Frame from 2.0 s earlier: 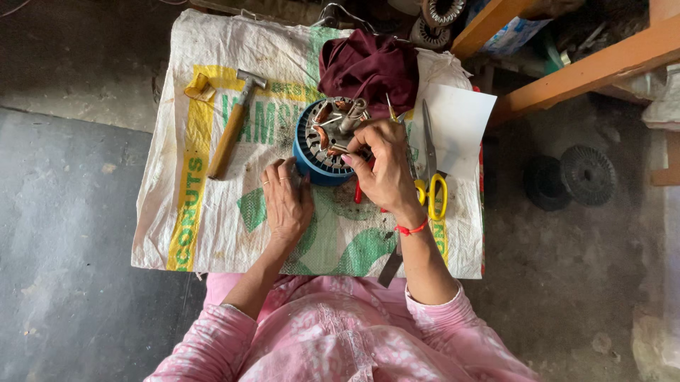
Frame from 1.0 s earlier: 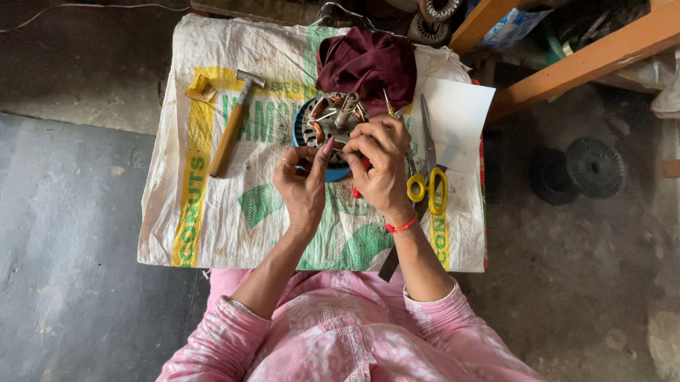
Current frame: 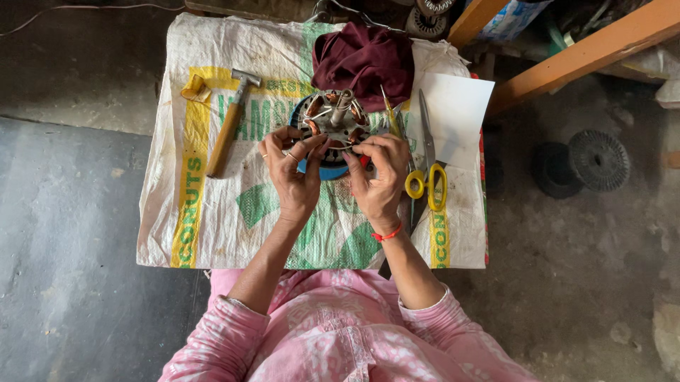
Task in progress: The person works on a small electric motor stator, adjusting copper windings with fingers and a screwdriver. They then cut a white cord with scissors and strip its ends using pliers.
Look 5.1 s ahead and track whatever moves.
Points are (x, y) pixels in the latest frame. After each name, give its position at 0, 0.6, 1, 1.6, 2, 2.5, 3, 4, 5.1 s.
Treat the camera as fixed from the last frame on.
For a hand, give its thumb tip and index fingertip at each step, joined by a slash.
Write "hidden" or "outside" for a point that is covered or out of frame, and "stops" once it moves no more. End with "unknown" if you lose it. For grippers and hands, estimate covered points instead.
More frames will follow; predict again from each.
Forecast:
left hand: (325, 146)/(322, 136) (325, 146)/(323, 134) (326, 146)/(321, 134) (317, 153)/(310, 144) (322, 153)/(317, 143) (320, 153)/(321, 140) (320, 152)/(318, 139) (322, 145)/(322, 135) (333, 147)/(331, 132)
right hand: (346, 153)/(356, 149) (346, 153)/(354, 153) (351, 141)/(353, 139) (340, 136)/(340, 133) (332, 134)/(340, 134) (327, 136)/(332, 133) (331, 143)/(323, 133) (357, 148)/(357, 133) (341, 150)/(347, 137)

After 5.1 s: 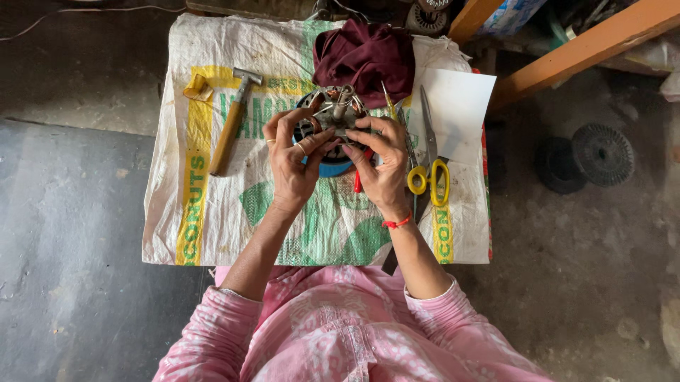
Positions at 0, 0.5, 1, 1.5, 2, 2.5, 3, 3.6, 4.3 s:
left hand: (335, 144)/(333, 129) (335, 145)/(334, 130) (333, 146)/(334, 130) (333, 146)/(333, 130) (334, 145)/(333, 130) (335, 145)/(332, 126) (257, 138)/(239, 126) (273, 153)/(265, 140) (275, 150)/(266, 139)
right hand: (343, 147)/(349, 134) (346, 146)/(347, 137) (344, 145)/(348, 141) (344, 147)/(346, 138) (341, 144)/(344, 142) (363, 142)/(361, 132) (354, 138)/(361, 127) (362, 149)/(347, 133) (359, 148)/(346, 132)

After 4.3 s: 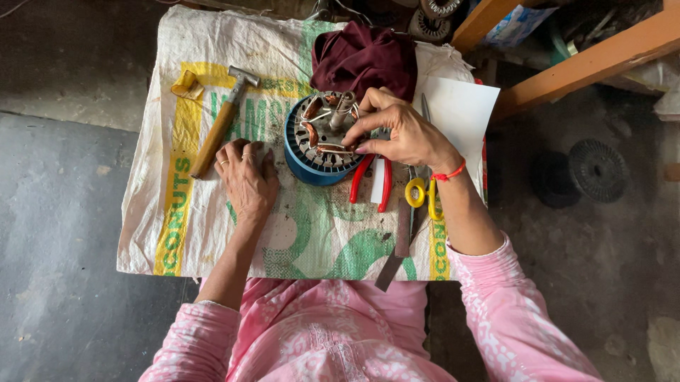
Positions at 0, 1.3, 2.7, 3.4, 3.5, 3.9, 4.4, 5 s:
left hand: (267, 157)/(259, 144) (305, 160)/(290, 144) (262, 135)/(254, 136) (262, 136)/(256, 140) (263, 136)/(257, 141) (264, 137)/(261, 138) (288, 149)/(303, 147) (272, 109)/(282, 111)
right hand: (358, 160)/(345, 143) (353, 153)/(352, 138) (361, 146)/(353, 141) (387, 146)/(379, 130) (377, 152)/(370, 138) (391, 143)/(390, 127) (369, 138)/(363, 125) (361, 159)/(369, 162)

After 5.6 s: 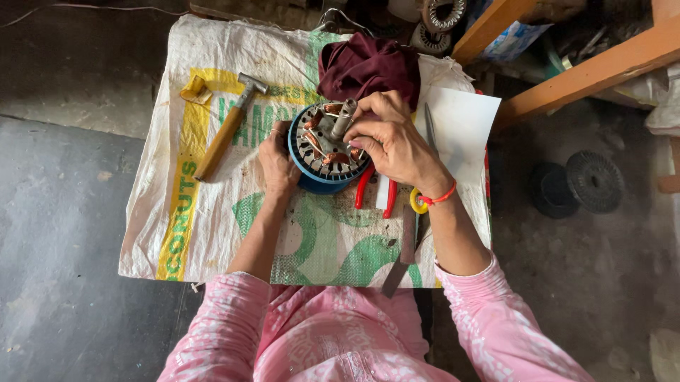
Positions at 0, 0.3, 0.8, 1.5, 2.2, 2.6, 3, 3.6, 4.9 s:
motor stator with copper windings on blue base: (329, 146) (329, 147) (338, 152) (345, 142) (342, 142) (343, 142) (345, 145) (340, 143) (338, 149)
left hand: (293, 133)/(295, 126) (293, 133)/(297, 126) (291, 160)/(277, 151) (368, 171)/(353, 149) (364, 172)/(357, 147) (362, 168)/(358, 150) (361, 166)/(360, 150) (362, 171)/(354, 149) (353, 177)/(349, 155)
right hand: (348, 145)/(350, 139) (352, 146)/(351, 139) (370, 140)/(362, 131) (379, 135)/(376, 129) (361, 147)/(370, 134) (363, 142)/(370, 131) (365, 144)/(371, 134) (364, 146)/(367, 134) (361, 123)/(362, 112)

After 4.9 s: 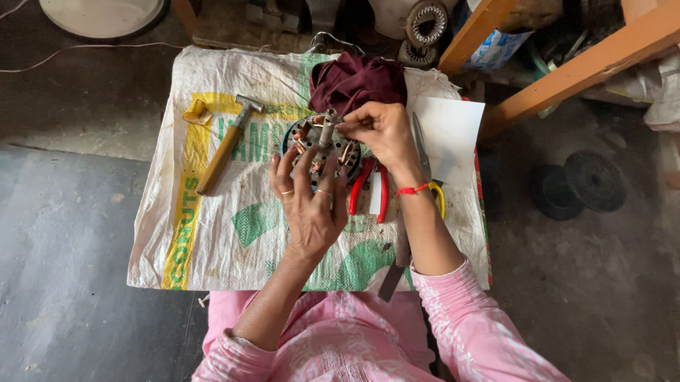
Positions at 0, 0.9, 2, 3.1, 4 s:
motor stator with copper windings on blue base: (321, 154) (323, 160) (321, 157) (306, 162) (310, 166)
left hand: (338, 180)/(332, 159) (272, 162)/(260, 143) (333, 196)/(290, 170) (267, 178)/(277, 139) (265, 147)/(287, 131)
right hand: (344, 130)/(345, 120) (385, 148)/(379, 150) (380, 146)/(377, 152) (381, 143)/(380, 139) (337, 159)/(337, 136)

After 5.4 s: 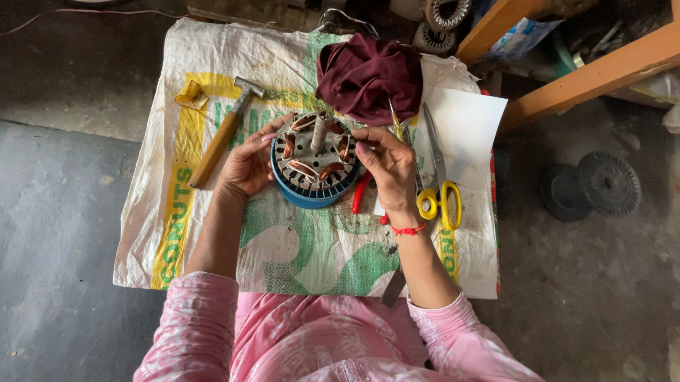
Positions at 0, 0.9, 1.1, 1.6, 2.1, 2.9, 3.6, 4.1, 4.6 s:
left hand: (270, 136)/(293, 118) (270, 135)/(292, 115) (269, 137)/(291, 118) (271, 134)/(293, 116) (269, 136)/(289, 116) (270, 136)/(291, 110) (263, 129)/(276, 109) (255, 149)/(253, 125) (288, 145)/(297, 121)
right hand: (357, 147)/(355, 134) (362, 154)/(357, 141) (344, 174)/(342, 158) (338, 167)/(339, 161) (353, 175)/(349, 170) (341, 172)/(345, 170) (377, 166)/(391, 150) stops

